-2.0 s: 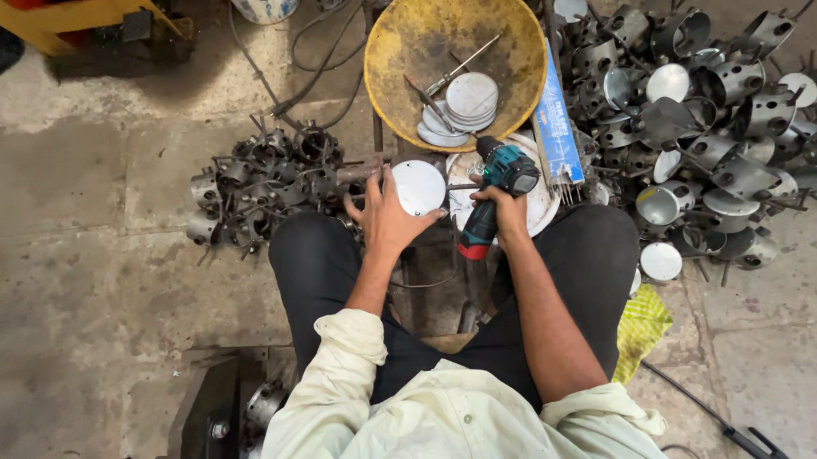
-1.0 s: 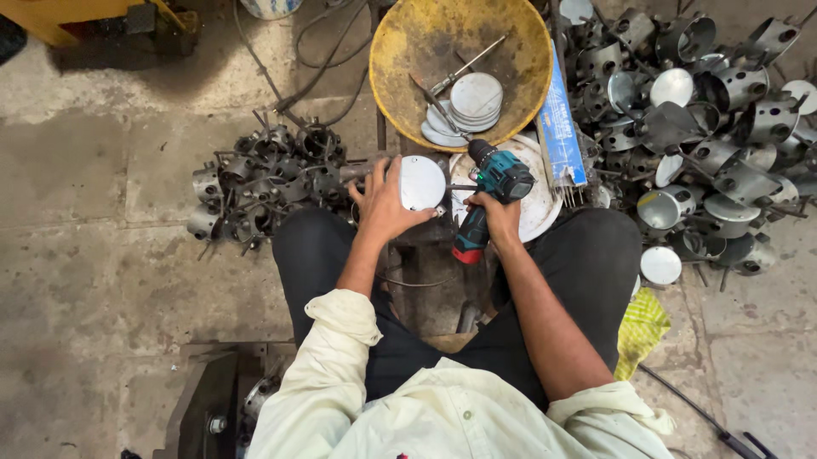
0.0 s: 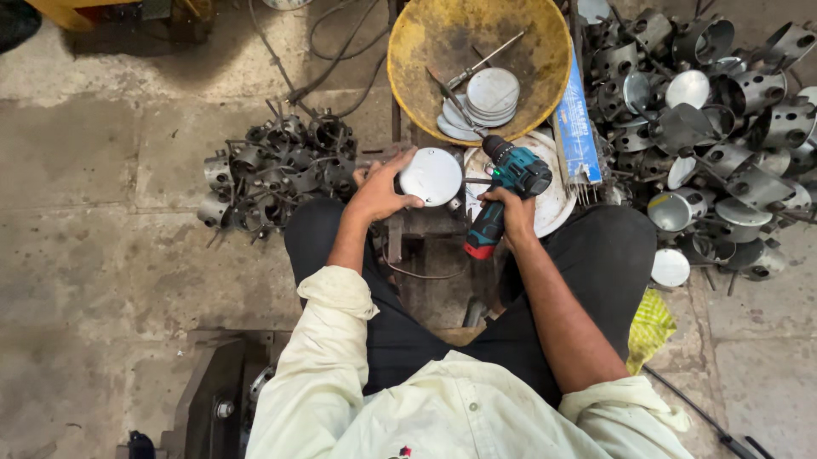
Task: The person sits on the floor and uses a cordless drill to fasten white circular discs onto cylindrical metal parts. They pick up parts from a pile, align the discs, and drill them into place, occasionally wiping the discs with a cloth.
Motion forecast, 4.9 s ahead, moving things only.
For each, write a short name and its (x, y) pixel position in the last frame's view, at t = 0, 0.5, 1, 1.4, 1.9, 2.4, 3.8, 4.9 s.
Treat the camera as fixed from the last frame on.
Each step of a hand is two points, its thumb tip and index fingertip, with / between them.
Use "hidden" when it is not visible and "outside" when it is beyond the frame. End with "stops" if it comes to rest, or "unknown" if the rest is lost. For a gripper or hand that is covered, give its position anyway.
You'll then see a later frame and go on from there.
teal cordless drill: (513, 182) (511, 183) (520, 176) (490, 208) (492, 202) (438, 165) (447, 169) (476, 129)
right hand: (492, 194)/(492, 183) (488, 192)/(490, 183) (494, 190)/(501, 181) (489, 237)/(489, 213) (495, 235)/(488, 216) (472, 190)/(482, 178) (479, 180)/(472, 165) (491, 162)/(490, 138)

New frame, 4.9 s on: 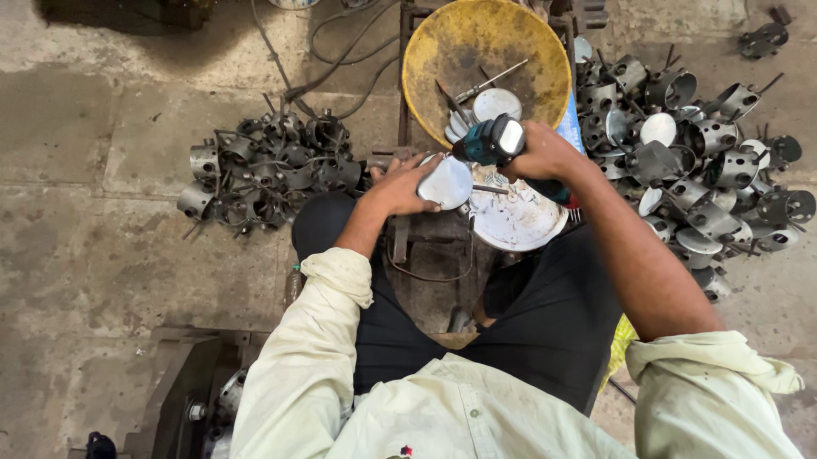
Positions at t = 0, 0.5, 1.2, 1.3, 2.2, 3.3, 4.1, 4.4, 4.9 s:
teal cordless drill: (497, 142) (497, 139) (474, 119) (481, 120) (468, 125) (499, 186) stops
left hand: (436, 216)/(440, 156) (437, 215)/(437, 153) (438, 213)/(431, 149) (438, 212)/(432, 149) (437, 217)/(432, 155) (442, 210)/(447, 198) stops
right hand: (508, 174)/(507, 152) (510, 176)/(505, 151) (503, 152)/(500, 135) (507, 153)/(504, 139) (499, 150)/(495, 137) (513, 221)/(503, 190) (525, 217)/(510, 187) (521, 216)/(508, 191) (522, 216)/(511, 196)

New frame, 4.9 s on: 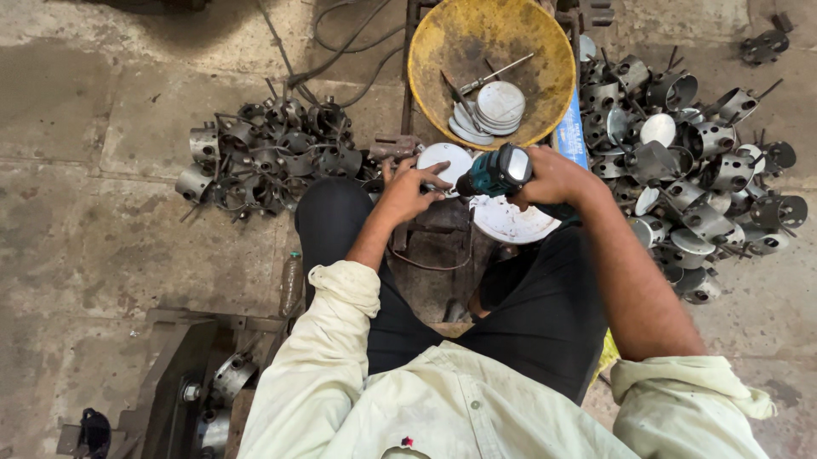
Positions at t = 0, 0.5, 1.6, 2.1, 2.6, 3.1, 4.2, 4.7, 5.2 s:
teal cordless drill: (502, 171) (504, 170) (488, 170) (491, 166) (470, 160) (475, 156) (464, 157) (469, 162) (564, 227)
metal cylinder with white disc: (444, 168) (445, 169) (441, 168) (442, 169) (440, 166) (439, 169) (436, 164) (432, 158) (411, 192)
left hand: (444, 200)/(449, 189) (444, 200)/(449, 190) (444, 202)/(448, 185) (444, 201)/(447, 186) (444, 201)/(443, 171) (442, 201)/(441, 174) (441, 199)/(437, 172) (439, 195)/(436, 169) (435, 223)/(412, 151)
right hand: (523, 207)/(512, 187) (523, 206)/(511, 185) (518, 192)/(514, 172) (515, 196)/(511, 172) (503, 192)/(499, 175) (501, 188)/(493, 171) (496, 192)/(493, 183) (499, 197)/(497, 183) (553, 230)/(547, 208)

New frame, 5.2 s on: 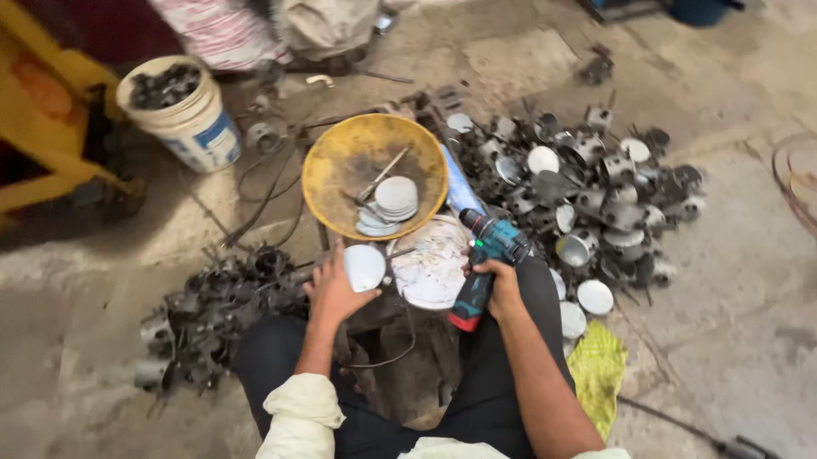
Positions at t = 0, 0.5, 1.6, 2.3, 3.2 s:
teal cordless drill: (490, 255) (531, 232) (522, 226) (512, 216) (516, 238)
metal cylinder with white disc: (364, 268) (394, 171) (569, 164) stops
open perforated metal cylinder: hidden hidden (278, 257) (286, 265) (352, 240)
left hand: (378, 292)/(336, 236) (424, 171)/(386, 153) (250, 329)/(223, 320) (299, 276)/(287, 271) (355, 269)/(366, 260)
right hand: (480, 262)/(471, 243) (527, 233)/(519, 210) (516, 233)/(512, 210) (506, 230)/(504, 209) (510, 242)/(503, 216)

